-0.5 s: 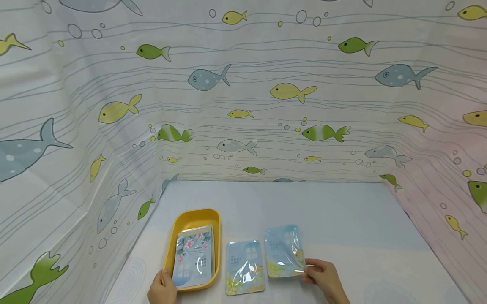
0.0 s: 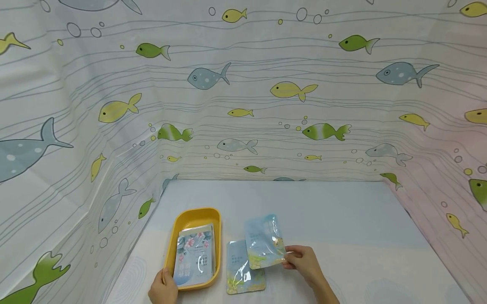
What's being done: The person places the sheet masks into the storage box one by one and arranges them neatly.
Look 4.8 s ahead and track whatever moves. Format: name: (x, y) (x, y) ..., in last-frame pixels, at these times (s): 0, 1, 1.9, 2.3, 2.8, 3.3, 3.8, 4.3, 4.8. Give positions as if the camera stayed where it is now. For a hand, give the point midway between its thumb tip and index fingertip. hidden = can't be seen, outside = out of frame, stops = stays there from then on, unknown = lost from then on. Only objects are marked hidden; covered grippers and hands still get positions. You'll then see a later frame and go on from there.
light blue sheet mask packet with yellow flowers: (265, 241) (226, 242) (203, 250) (200, 253) (194, 256) stops
right hand: (280, 255) (239, 250) (214, 259) (210, 262) (205, 267) (206, 273) (207, 273) (204, 267) (215, 260)

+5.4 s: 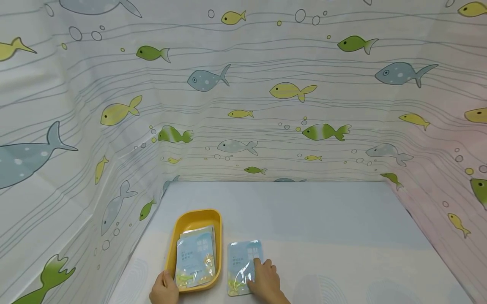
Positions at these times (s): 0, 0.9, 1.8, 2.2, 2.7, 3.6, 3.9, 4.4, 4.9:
light blue sheet mask packet with yellow flowers: (246, 268) (246, 268) (247, 267) (250, 257) (247, 241) (220, 245) (213, 246) (204, 250) (195, 256)
right hand: (247, 274) (259, 278) (261, 282) (266, 272) (261, 256) (232, 255) (225, 255) (214, 259) (210, 271)

